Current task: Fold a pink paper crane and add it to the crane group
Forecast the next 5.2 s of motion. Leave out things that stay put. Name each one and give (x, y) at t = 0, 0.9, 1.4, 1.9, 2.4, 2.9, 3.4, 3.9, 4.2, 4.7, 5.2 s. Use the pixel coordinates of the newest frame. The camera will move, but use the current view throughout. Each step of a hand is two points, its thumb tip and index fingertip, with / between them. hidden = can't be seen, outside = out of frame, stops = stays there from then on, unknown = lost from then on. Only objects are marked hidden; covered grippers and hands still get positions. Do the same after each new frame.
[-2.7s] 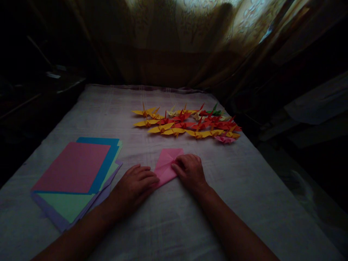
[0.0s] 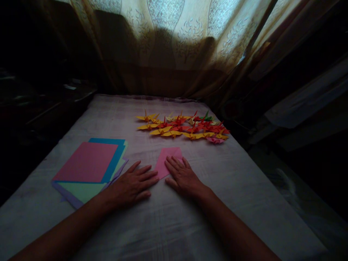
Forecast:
left hand: (150, 195)/(160, 180) (145, 191)/(152, 184) (146, 191)/(152, 184) (144, 190)/(151, 184) (145, 190)/(154, 183) (146, 189)/(154, 184) (144, 188)/(155, 185) (145, 188)/(154, 185) (145, 189)/(154, 185) (138, 194)/(145, 186) (149, 199)/(156, 185)
right hand: (165, 180)/(164, 162) (167, 180)/(163, 165) (173, 172)/(170, 164) (177, 163)/(178, 164) (177, 162)/(178, 165) (177, 162)/(178, 165) (158, 177)/(165, 155) (180, 164)/(188, 150) (178, 163)/(179, 151) (159, 184)/(157, 166) (164, 180)/(165, 162)

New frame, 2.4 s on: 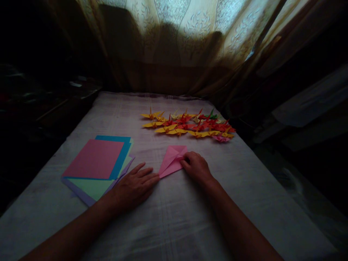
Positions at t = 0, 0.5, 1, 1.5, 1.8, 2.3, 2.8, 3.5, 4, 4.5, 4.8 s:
left hand: (152, 186)/(160, 179) (153, 185)/(161, 180) (151, 184)/(161, 181) (152, 184)/(160, 181) (151, 185)/(160, 181) (145, 189)/(152, 182) (155, 194)/(162, 181) (161, 175)/(166, 172) (164, 170)/(171, 167) (160, 166)/(160, 167) (158, 174)/(165, 170)
right hand: (182, 159)/(183, 162) (182, 159)/(183, 162) (163, 173)/(171, 152) (185, 161)/(194, 147) (184, 160)/(185, 148) (165, 180)/(163, 163) (170, 177)/(170, 159) (181, 164)/(179, 150) (192, 170)/(186, 170) (190, 176)/(185, 172) (189, 176)/(185, 172)

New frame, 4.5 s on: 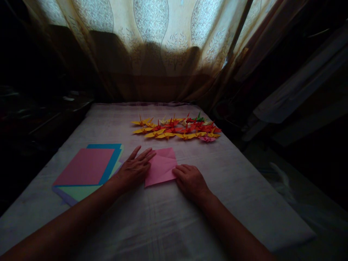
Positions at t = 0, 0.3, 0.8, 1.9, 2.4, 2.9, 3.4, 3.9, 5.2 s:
partly folded pink origami paper: (161, 166) (160, 165) (159, 166) (158, 160) stops
left hand: (149, 170)/(149, 171) (146, 178)/(154, 173) (155, 196)/(153, 175) (150, 168)/(150, 169) (159, 183)/(163, 174) stops
right hand: (177, 177)/(173, 174) (177, 177)/(174, 174) (174, 176)/(173, 175) (176, 171)/(176, 174) (177, 171)/(178, 174) (179, 171)/(180, 175) (181, 170)/(177, 167) (174, 177)/(170, 170) (168, 187)/(167, 170)

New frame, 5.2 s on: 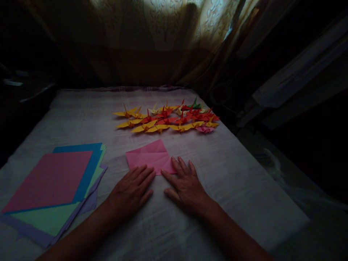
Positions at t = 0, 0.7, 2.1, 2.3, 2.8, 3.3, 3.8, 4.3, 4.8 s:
left hand: (152, 190)/(156, 174) (152, 191)/(156, 174) (151, 189)/(158, 176) (151, 188)/(158, 176) (164, 192)/(164, 174) (160, 193)/(162, 175) (153, 198)/(156, 175) (133, 202)/(138, 174) (132, 191)/(134, 172)
right hand: (163, 192)/(161, 171) (176, 173)/(175, 172) (171, 171)/(171, 171) (177, 171)/(173, 170) (177, 171)/(173, 170) (177, 171)/(173, 170) (176, 171)/(173, 171) (176, 171)/(174, 170) (183, 173)/(174, 168)

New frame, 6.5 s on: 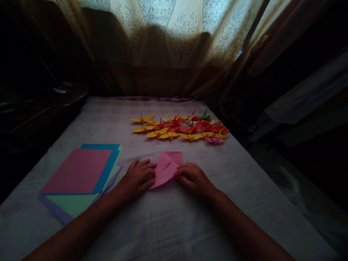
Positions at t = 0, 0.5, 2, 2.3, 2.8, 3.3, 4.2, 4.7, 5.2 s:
left hand: (151, 181)/(155, 178) (150, 181)/(149, 185) (153, 188)/(162, 178) (154, 187)/(161, 178) (155, 187)/(162, 179) (142, 190)/(149, 187) (140, 192)/(151, 188) (138, 195)/(148, 192) (145, 198)/(157, 187)
right hand: (178, 178)/(174, 178) (174, 169)/(174, 166) (174, 168)/(170, 166) (174, 168)/(170, 166) (175, 169)/(169, 163) (170, 172)/(168, 165) (164, 177)/(168, 165) (164, 176)/(168, 165) (161, 178)/(168, 164)

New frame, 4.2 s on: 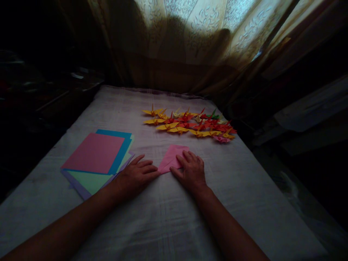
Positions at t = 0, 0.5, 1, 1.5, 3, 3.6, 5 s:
left hand: (151, 177)/(161, 174) (149, 179)/(158, 178) (156, 182)/(167, 174) (157, 184)/(165, 175) (172, 160)/(173, 151) (161, 150)/(168, 150) (159, 174)/(165, 171)
right hand: (172, 167)/(176, 156) (172, 166)/(176, 156) (169, 167)/(176, 156) (182, 163)/(183, 155) (183, 166)/(179, 155) (183, 167)/(175, 154) (189, 172)/(185, 170)

